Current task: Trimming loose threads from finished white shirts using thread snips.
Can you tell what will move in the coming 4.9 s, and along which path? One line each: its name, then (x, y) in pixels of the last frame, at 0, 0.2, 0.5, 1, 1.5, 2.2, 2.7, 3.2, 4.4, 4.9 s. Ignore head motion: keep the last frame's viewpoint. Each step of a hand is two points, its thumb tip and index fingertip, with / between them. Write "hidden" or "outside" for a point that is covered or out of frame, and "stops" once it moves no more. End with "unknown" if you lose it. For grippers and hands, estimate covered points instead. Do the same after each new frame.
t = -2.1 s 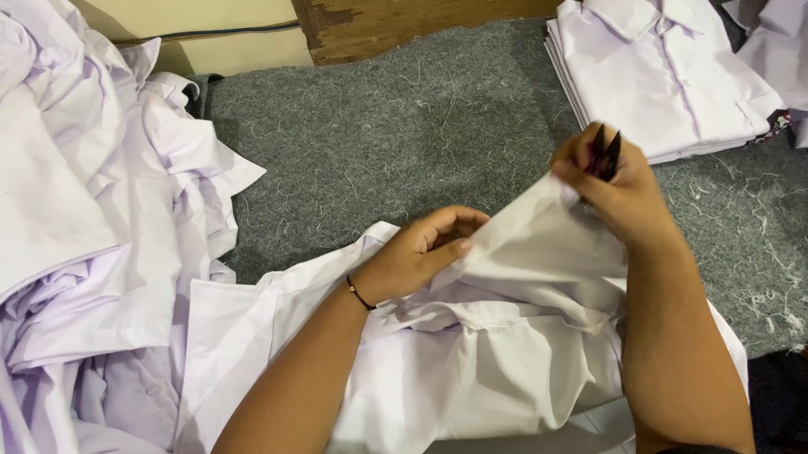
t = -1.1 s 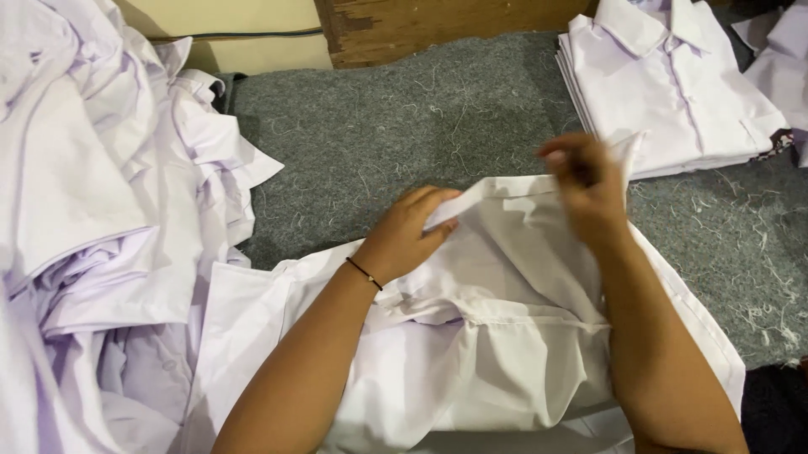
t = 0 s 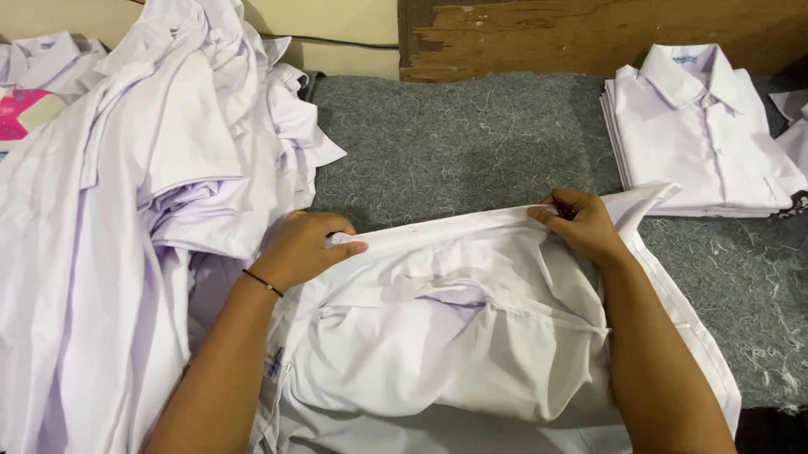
white button-up shirt: (490, 305) (492, 304) (491, 303) (495, 306) (469, 295) (452, 289) (454, 289) (457, 289) (458, 292) (463, 292)
black thread snips: (562, 208) (563, 207) (560, 208) (553, 185) (433, 230) stops
left hand: (363, 247)/(355, 238) (343, 244)/(340, 242) (354, 250)/(354, 236) (403, 239)/(405, 226) (396, 227)/(398, 220) (390, 214)/(397, 217) (392, 214)/(395, 219) (391, 216)/(395, 220) (390, 217)/(397, 227) (393, 217)/(398, 227)
right hand: (534, 214)/(539, 215) (532, 215)/(539, 215) (531, 215)/(537, 216) (523, 189)/(529, 174) (427, 233)/(428, 226) (431, 231)/(429, 228) (429, 232)/(428, 228) (428, 231)/(426, 229) stops

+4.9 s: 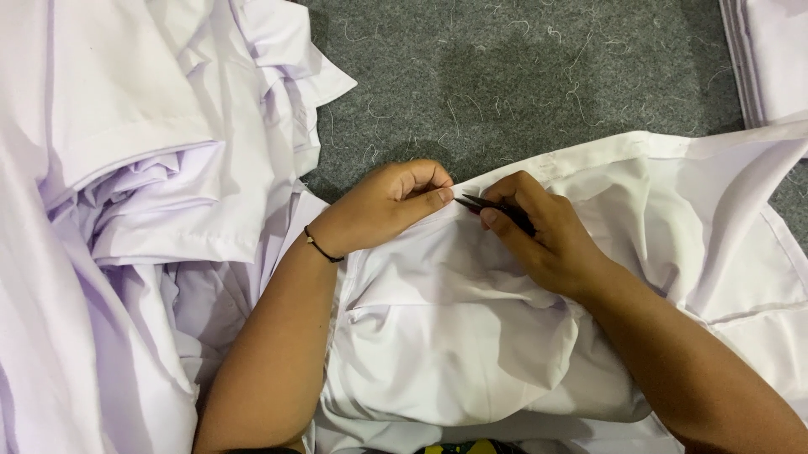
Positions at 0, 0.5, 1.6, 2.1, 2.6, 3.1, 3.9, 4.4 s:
black thread snips: (497, 211) (504, 227) (502, 206) (496, 207) (488, 207) (486, 211) (488, 211) (512, 193)
left hand: (445, 193)/(451, 205) (455, 211)/(457, 207) (443, 194)/(449, 166) (446, 199)/(454, 164) (446, 202)/(456, 167) (445, 205)/(457, 166) (446, 205)/(458, 168) (446, 205)/(460, 172)
right hand: (492, 209)/(488, 203) (504, 203)/(489, 242) (492, 210)/(494, 183) (490, 207)/(490, 190) (487, 207)/(487, 193) (485, 206)/(485, 198) (489, 211)/(487, 199) (500, 195)/(501, 173)

